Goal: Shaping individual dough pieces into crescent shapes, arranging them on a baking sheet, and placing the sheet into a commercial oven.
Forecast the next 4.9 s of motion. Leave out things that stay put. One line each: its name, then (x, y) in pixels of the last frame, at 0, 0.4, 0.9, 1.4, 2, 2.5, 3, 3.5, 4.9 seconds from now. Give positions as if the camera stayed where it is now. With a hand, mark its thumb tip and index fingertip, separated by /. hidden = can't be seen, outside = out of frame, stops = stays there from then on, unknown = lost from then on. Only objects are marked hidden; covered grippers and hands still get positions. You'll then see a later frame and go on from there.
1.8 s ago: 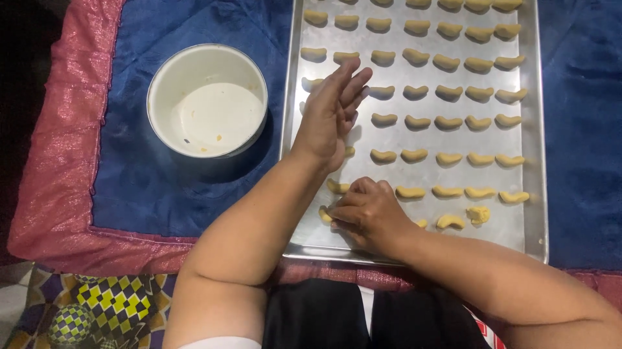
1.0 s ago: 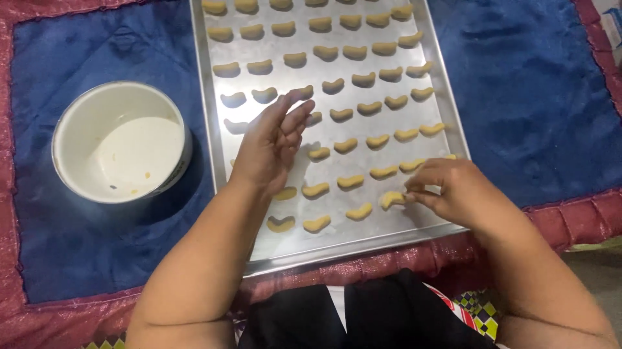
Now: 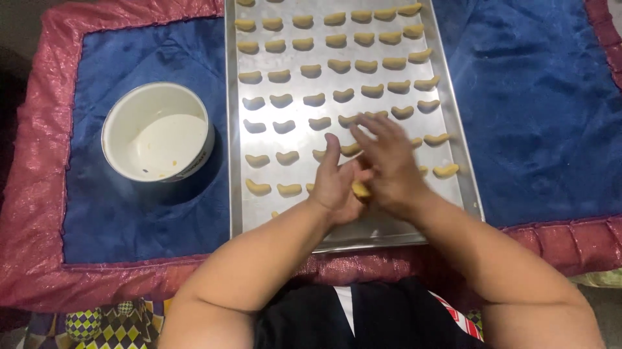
left hand: (319, 136)/(383, 145) (312, 135)/(368, 143) (283, 138)/(356, 132) (313, 140)/(369, 142) (291, 137)/(349, 123) (303, 123)/(380, 117) (331, 162)/(383, 132) (316, 150)/(368, 143) (300, 138)/(370, 120)
right hand: (361, 186)/(348, 127) (326, 163)/(344, 125) (317, 268)/(318, 176) (338, 185)/(375, 104) (318, 260)/(323, 181) (335, 171)/(378, 120) (334, 205)/(374, 128) (315, 259)/(337, 165) (332, 184)/(367, 133)

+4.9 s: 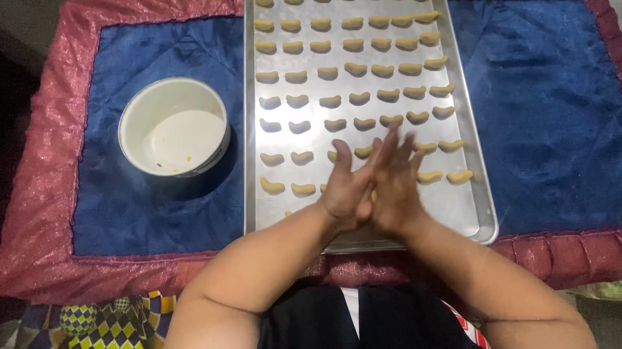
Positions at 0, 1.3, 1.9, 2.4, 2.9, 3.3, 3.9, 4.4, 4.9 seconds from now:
left hand: (324, 137)/(394, 122) (340, 143)/(400, 143) (341, 148)/(384, 139) (329, 139)/(388, 148) (338, 143)/(391, 135) (338, 144)/(394, 139) (348, 145)/(395, 131) (348, 137)/(398, 158) (330, 140)/(397, 149)
right hand: (349, 185)/(390, 135) (379, 192)/(415, 117) (333, 249)/(363, 150) (342, 260)/(362, 163) (370, 208)/(402, 122) (380, 190)/(421, 109) (349, 240)/(377, 148) (345, 265)/(360, 170) (352, 245)/(375, 157)

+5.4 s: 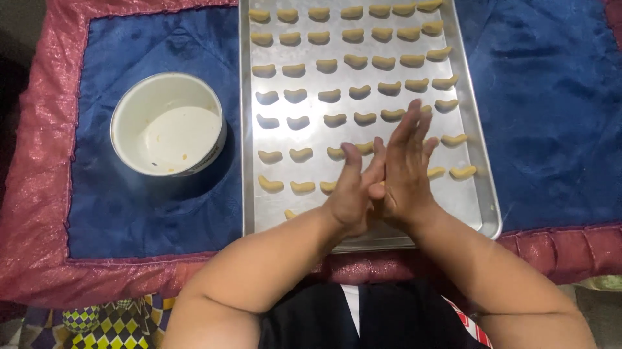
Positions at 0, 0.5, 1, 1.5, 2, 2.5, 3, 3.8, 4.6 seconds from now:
yellow dough piece: (381, 183) (374, 190) (367, 197) (367, 194) (366, 190) (404, 194) (437, 199) (432, 215) (428, 218)
left hand: (338, 140)/(387, 137) (328, 143)/(384, 128) (336, 147)/(398, 117) (310, 145)/(395, 130) (311, 143)/(364, 128) (398, 172)/(371, 140) (349, 133)/(354, 124) (362, 147)/(361, 132) (355, 144)/(352, 131)
right hand: (371, 199)/(408, 112) (346, 266)/(370, 157) (354, 231)/(388, 136) (376, 196)/(400, 102) (368, 197)/(366, 179) (366, 212)/(370, 223) (444, 203)/(442, 199) (457, 231)/(425, 210) (435, 220)/(437, 213)

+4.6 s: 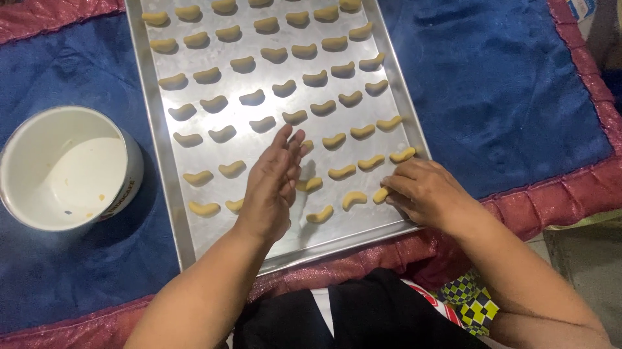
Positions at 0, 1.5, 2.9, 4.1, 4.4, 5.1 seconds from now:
left hand: (283, 147)/(285, 124) (291, 155)/(286, 127) (295, 193)/(279, 145) (251, 270)/(244, 240) (241, 261)/(241, 241) (238, 256)/(241, 244)
right hand: (388, 195)/(390, 188) (386, 201)/(375, 187) (353, 215)/(359, 206) (277, 240)/(275, 242) (319, 212)/(306, 199) (324, 226)/(319, 222)

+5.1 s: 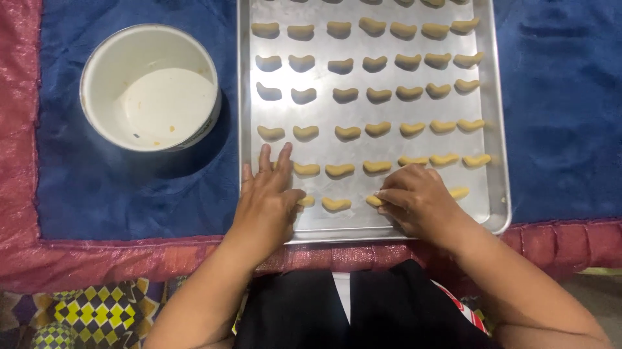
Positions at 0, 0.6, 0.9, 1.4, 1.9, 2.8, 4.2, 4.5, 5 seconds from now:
large metal baking sheet: (370, 97) (370, 97) (370, 97) (370, 97) (370, 97) (370, 90) (386, 69) (383, 70) (368, 78)
yellow dough piece: (458, 193) (453, 188) (450, 191) (455, 189) (469, 219) stops
yellow dough crescent: (375, 201) (381, 215) stops
left hand: (295, 210)/(300, 199) (302, 210)/(303, 176) (301, 211)/(302, 175) (299, 210)/(303, 172) (275, 184)/(278, 157) (244, 181)/(227, 152) (202, 173)/(224, 171) (195, 163)/(222, 167) (161, 140)/(204, 154)
right hand: (383, 205)/(380, 200) (451, 201)/(448, 178) (459, 206)/(449, 184) (454, 206)/(450, 182) (470, 166)/(470, 154) (490, 157)/(517, 135) (505, 136)/(519, 122) (500, 139)/(519, 124) (485, 147)/(512, 120)

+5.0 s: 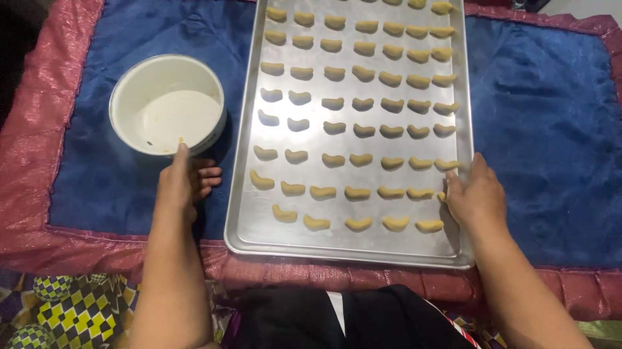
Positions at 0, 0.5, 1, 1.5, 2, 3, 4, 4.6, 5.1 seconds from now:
large metal baking sheet: (358, 114) (349, 116) (350, 130) (350, 130) (350, 130) (355, 130) (365, 125) (367, 136) (368, 125)
yellow dough piece: (430, 226) (430, 226) (414, 238) (413, 236) (440, 240) stops
left hand: (179, 145)/(211, 163) (243, 135)/(229, 144) (251, 245)/(256, 215) (254, 245)/(262, 225) (236, 222)/(216, 195) (236, 235)/(222, 206) (242, 237)/(225, 203) (245, 186)/(246, 189) (232, 182)/(234, 168)
right hand: (452, 178)/(474, 158) (452, 171)/(474, 153) (411, 258)/(410, 228) (416, 253)/(415, 233) (463, 177)/(491, 150) (474, 159)/(485, 160) (481, 167)/(494, 176) (494, 155)/(497, 163) (500, 162)/(500, 165)

